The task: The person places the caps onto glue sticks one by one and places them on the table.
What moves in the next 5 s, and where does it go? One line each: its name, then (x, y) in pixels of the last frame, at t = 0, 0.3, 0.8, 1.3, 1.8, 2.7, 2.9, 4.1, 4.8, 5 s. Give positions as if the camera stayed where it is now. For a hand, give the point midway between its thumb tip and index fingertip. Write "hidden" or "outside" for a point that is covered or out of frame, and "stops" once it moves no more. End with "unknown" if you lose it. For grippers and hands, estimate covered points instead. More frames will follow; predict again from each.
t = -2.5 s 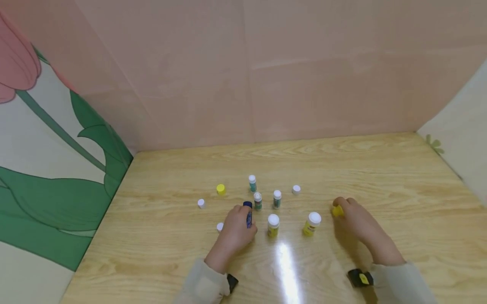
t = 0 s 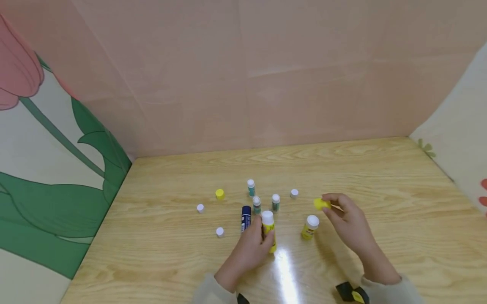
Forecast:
yellow glue stick: (269, 230) (270, 229) (273, 227) (279, 230) (279, 231) (276, 232) (276, 232) (276, 236) stops
yellow glue stick cap: (320, 203) (315, 204) (309, 206) (310, 210) (304, 216) (297, 227) (296, 226) (295, 232) stops
left hand: (284, 228) (285, 228) (287, 226) (293, 228) (293, 228) (293, 230) (293, 231) (294, 235) stops
right hand: (336, 204) (331, 204) (325, 207) (325, 209) (320, 217) (312, 226) (312, 227) (308, 232) (305, 234) (305, 235)

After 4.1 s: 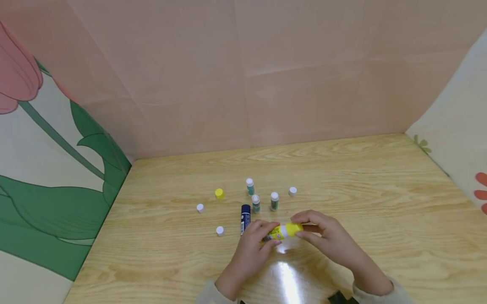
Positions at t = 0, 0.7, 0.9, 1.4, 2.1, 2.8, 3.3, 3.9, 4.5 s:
yellow glue stick: (275, 233) (275, 234) (275, 234) (275, 234) (274, 233) (271, 238) (259, 233) (243, 226) (235, 224)
yellow glue stick cap: (294, 229) (291, 230) (291, 230) (290, 231) (288, 229) (287, 231) (270, 222) (244, 208) (236, 207)
left hand: (293, 232) (293, 232) (293, 232) (293, 232) (292, 231) (291, 236) (277, 229) (257, 220) (249, 218)
right hand: (306, 229) (303, 231) (303, 231) (303, 232) (302, 230) (300, 229) (309, 226) (328, 218) (334, 216)

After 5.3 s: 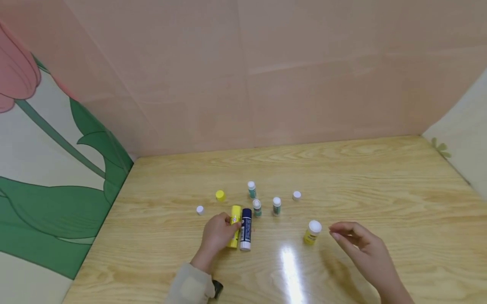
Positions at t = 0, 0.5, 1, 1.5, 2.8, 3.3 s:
left hand: (249, 225) (250, 225) (250, 226) (250, 225) (235, 202) (233, 197)
right hand: (347, 233) (346, 235) (344, 235) (342, 235) (332, 232) (325, 231)

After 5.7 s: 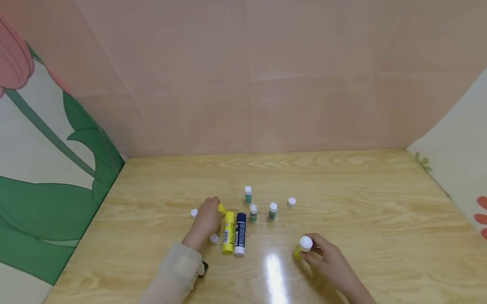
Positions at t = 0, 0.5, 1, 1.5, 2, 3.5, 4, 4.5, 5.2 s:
yellow glue stick: (302, 247) (302, 247) (301, 249) (302, 252) (302, 250) (294, 248) (291, 249) stops
yellow glue stick cap: (221, 209) (219, 209) (220, 211) (226, 214) (234, 217) (252, 228) (258, 231) (265, 236) (270, 240)
left hand: (233, 207) (233, 207) (234, 209) (241, 212) (246, 215) (263, 226) (269, 229) (277, 233) (281, 236)
right hand: (312, 247) (312, 248) (310, 248) (310, 248) (309, 247) (303, 248) (300, 250) stops

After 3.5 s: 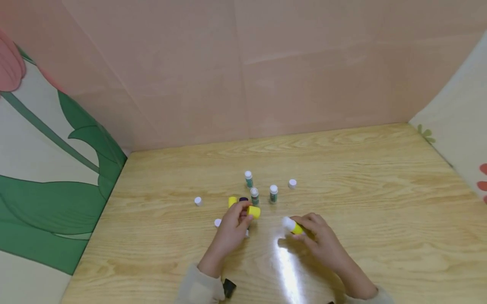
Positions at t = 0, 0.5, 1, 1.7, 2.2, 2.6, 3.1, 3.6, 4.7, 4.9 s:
yellow glue stick: (296, 228) (293, 229) (291, 229) (290, 229) (290, 230) (290, 231) (290, 231) (289, 232) (286, 232) (285, 231)
yellow glue stick cap: (254, 212) (260, 215) (266, 219) (272, 222) stops
left hand: (265, 209) (271, 212) (278, 215) (282, 218) (283, 221) stops
right hand: (304, 228) (302, 230) (300, 230) (300, 230) (299, 231) (299, 232) (298, 232) (297, 232) stops

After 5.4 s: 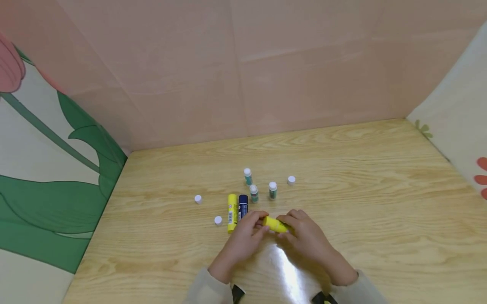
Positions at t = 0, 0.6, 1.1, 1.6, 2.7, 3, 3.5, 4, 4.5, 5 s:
yellow glue stick: (283, 228) (287, 225) (294, 225) (300, 220) (302, 214) (302, 214) (302, 214) (301, 212) (298, 210) hidden
yellow glue stick cap: (271, 222) (274, 219) (284, 218) (292, 211) (294, 206) stops
left hand: (282, 220) (277, 221) (271, 220) (263, 217) (236, 214) (232, 214) (232, 218) (233, 221) stops
right hand: (290, 227) (295, 226) (303, 225) (311, 220) (312, 214) (312, 214) (312, 214) (309, 209) (299, 204) (292, 200)

